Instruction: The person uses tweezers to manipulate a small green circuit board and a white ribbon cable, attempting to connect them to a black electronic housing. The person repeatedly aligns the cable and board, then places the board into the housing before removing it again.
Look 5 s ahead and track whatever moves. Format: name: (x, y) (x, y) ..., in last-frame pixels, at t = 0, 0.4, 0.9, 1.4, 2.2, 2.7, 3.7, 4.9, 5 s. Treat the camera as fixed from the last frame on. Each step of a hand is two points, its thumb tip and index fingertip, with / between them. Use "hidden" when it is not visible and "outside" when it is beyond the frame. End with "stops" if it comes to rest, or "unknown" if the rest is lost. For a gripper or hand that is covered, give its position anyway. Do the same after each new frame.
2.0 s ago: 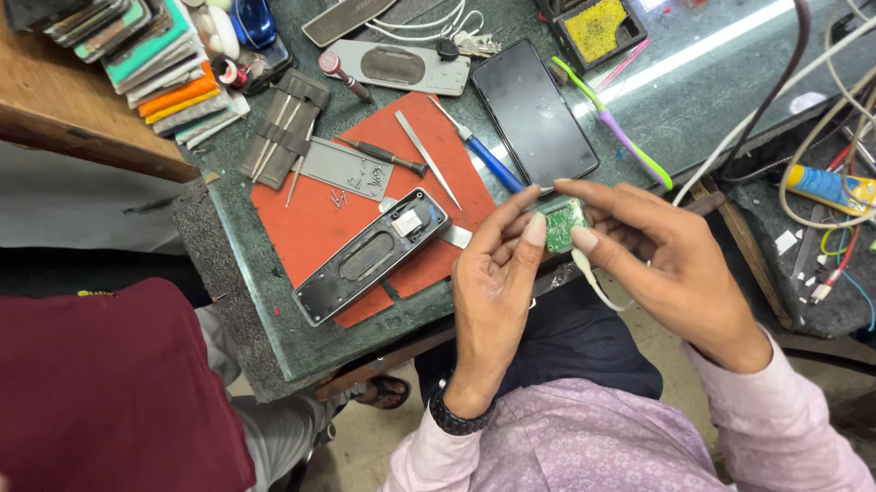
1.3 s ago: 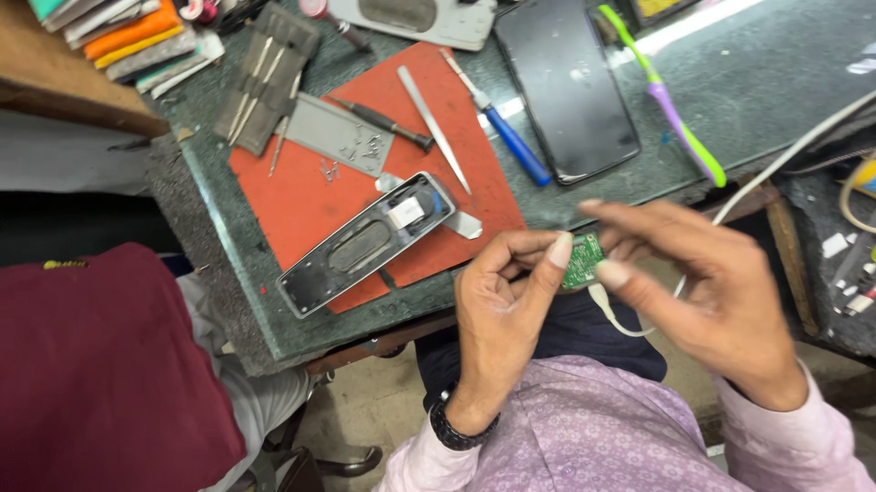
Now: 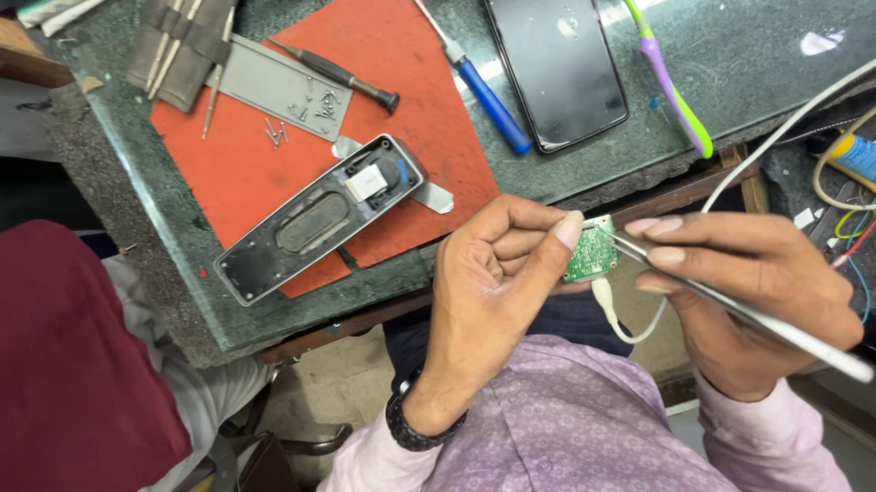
small green circuit board: (589, 251) (602, 259) (604, 262) (603, 261) (599, 261) (602, 262) stops
metal tweezers: (739, 307) (726, 322) (717, 331) (718, 332) (727, 342) (729, 350) (729, 365) stops
white USB cable: (710, 202) (710, 212) (706, 212) (699, 213) (681, 213) (674, 214) (672, 218) (671, 216) (672, 223)
left hand: (568, 230)/(574, 228) (584, 238)/(583, 238) (584, 240)/(586, 241) (585, 244)/(582, 239) (586, 276)/(594, 225) (586, 272)/(596, 226) (592, 272)/(603, 228) (594, 257)/(601, 231) (588, 258)/(597, 232)
right hand: (634, 265)/(669, 245) (627, 283)/(655, 256) (635, 285)/(653, 262) (640, 291)/(651, 270) (649, 295)/(661, 278) (654, 308)/(663, 282) (662, 327)/(660, 287) stops

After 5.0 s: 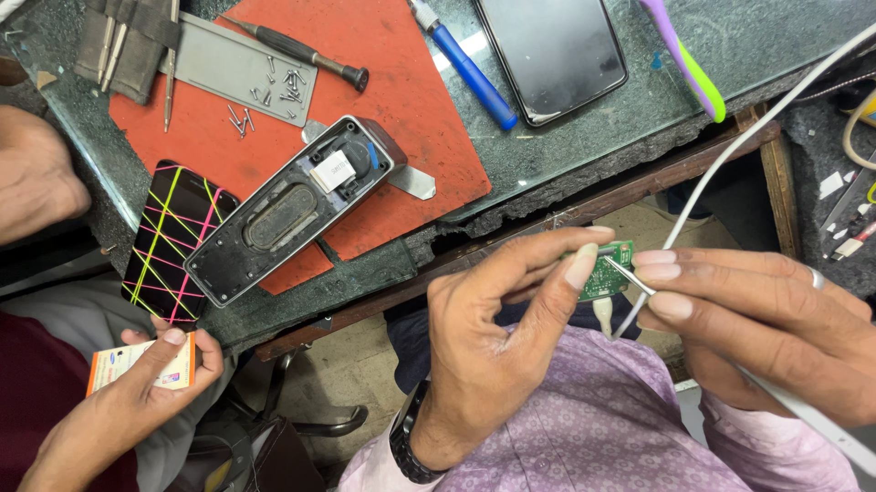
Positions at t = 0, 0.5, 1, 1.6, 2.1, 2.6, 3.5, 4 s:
metal tweezers: (746, 370) (744, 349) (757, 332) (743, 336) (744, 353) (752, 311) (760, 358) (751, 405)
white USB cable: (680, 220) (695, 220) (692, 213) (682, 209) (680, 216) (672, 207) (699, 215) (685, 245)
left hand: (584, 260)/(595, 230) (573, 254)/(589, 223) (579, 260)/(589, 226) (576, 260)/(586, 224) (572, 265)/(584, 228) (573, 264)/(578, 229) (571, 279)/(577, 220) (590, 296)/(592, 225)
right hand: (670, 325)/(672, 294) (649, 282)/(675, 276) (660, 288)/(696, 269) (643, 290)/(653, 266) (658, 308)/(651, 281) (643, 278)/(663, 260) (638, 286)/(643, 278) (689, 315)/(668, 297)

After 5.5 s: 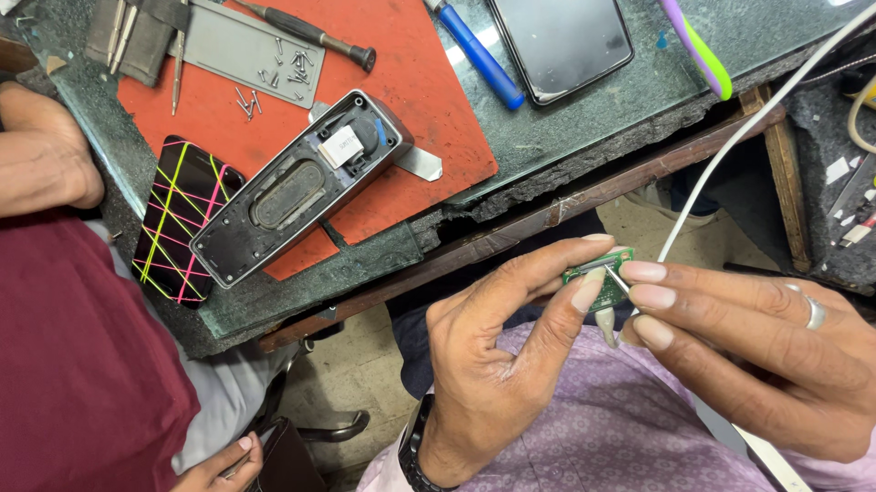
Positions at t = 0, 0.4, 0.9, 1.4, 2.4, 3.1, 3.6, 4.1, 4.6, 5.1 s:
metal tweezers: (734, 424) (738, 427) (742, 425) (742, 424) (740, 423) (733, 411) (729, 419) (731, 422) (732, 408) (717, 269)
white USB cable: (676, 230) (677, 231) (679, 228) (679, 228) (679, 230) (671, 227) (673, 229) (675, 231) (673, 227) (702, 173)
right hand: (645, 343)/(647, 319) (649, 340)/(656, 318) (651, 345)/(659, 318) (656, 346)/(662, 318) (655, 346)/(657, 318) (650, 338)/(653, 310) (645, 342)/(643, 314) (642, 341)/(645, 319) (666, 342)/(663, 315) (646, 271)/(651, 233)

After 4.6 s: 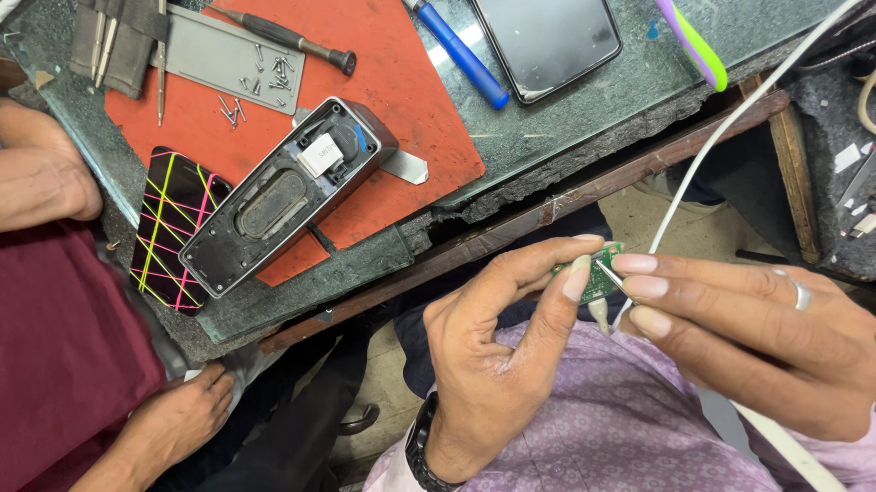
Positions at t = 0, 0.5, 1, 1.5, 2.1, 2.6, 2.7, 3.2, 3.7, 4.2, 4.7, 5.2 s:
small green circuit board: (595, 272) (589, 267) (579, 268) (578, 270) (582, 273) (582, 273) (582, 274) (581, 274) (562, 263) stops
metal tweezers: (734, 405) (714, 260) (691, 255) (685, 259) (689, 260) (687, 260) (687, 260) (682, 260) (730, 261) (674, 254) (663, 249) (658, 239)
white USB cable: (665, 219) (694, 161) (683, 158) (680, 162) (684, 164) (682, 166) (683, 166) (681, 170) (665, 304) (662, 247) (688, 168) (692, 162)
left hand: (580, 274)/(581, 238) (574, 266)/(572, 237) (561, 272)/(538, 254) (562, 271)/(539, 256) (566, 273)/(542, 258) (566, 275)/(545, 261) (567, 275)/(547, 261) (568, 276)/(547, 261) (534, 252)/(530, 236) (551, 252)/(534, 241) (556, 255)/(539, 241) (560, 267)/(537, 231)
right hand: (666, 336)/(660, 309) (641, 264)/(645, 225) (608, 267)/(610, 227) (596, 265)/(603, 227) (605, 263)/(608, 225) (605, 258)/(610, 231) (605, 258)/(610, 231) (601, 257)/(600, 232) (663, 248)/(650, 216) (601, 251)/(604, 214) (587, 253)/(582, 225) (581, 246)/(577, 218)

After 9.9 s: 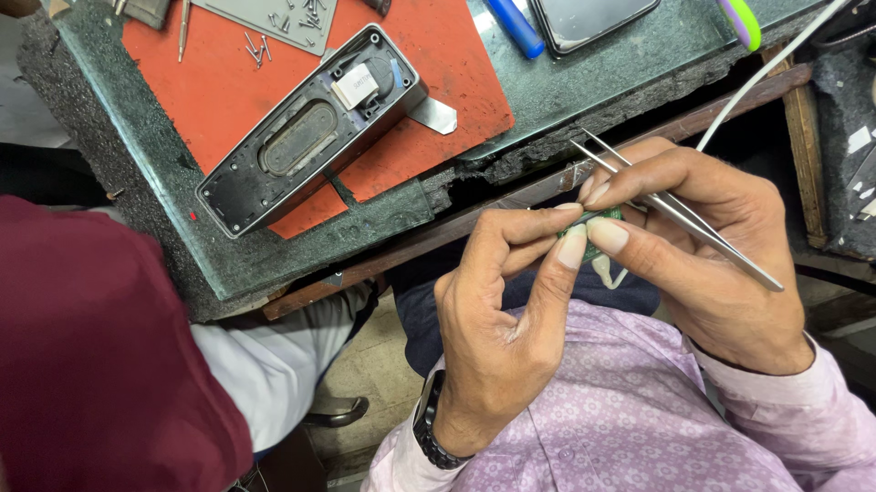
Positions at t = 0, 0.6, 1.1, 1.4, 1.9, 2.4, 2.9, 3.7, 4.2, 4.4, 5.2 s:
small green circuit board: (591, 234) (584, 231) (581, 231) (579, 231) (574, 230) (572, 232) (565, 229) (538, 225) (482, 235) (463, 234) (484, 219)
metal tweezers: (679, 213) (670, 211) (666, 211) (662, 211) (659, 208) (658, 210) (648, 208) (695, 156) outside (377, 21) (402, 39)
white USB cable: (706, 138) (718, 148) (712, 149) (707, 149) (704, 148) (706, 151) (697, 150) (641, 226) (601, 227) (588, 231) (680, 199)
left hand: (576, 241)/(562, 217) (564, 231)/(555, 208) (562, 232)/(554, 209) (560, 232)/(552, 209) (559, 229)/(548, 206) (559, 233)/(549, 210) (551, 235)/(539, 204) (516, 233)/(511, 210) (463, 243)/(459, 215) (441, 244)/(434, 205) (460, 238)/(460, 172)
right hand: (609, 238)/(606, 216) (604, 225)/(594, 202) (603, 223)/(593, 203) (597, 221)/(590, 202) (597, 210)/(585, 197) (594, 211)/(585, 202) (590, 203)/(573, 192) (611, 136)/(593, 91) (433, 17)/outside (435, 6)/outside (540, 278)/(556, 224)

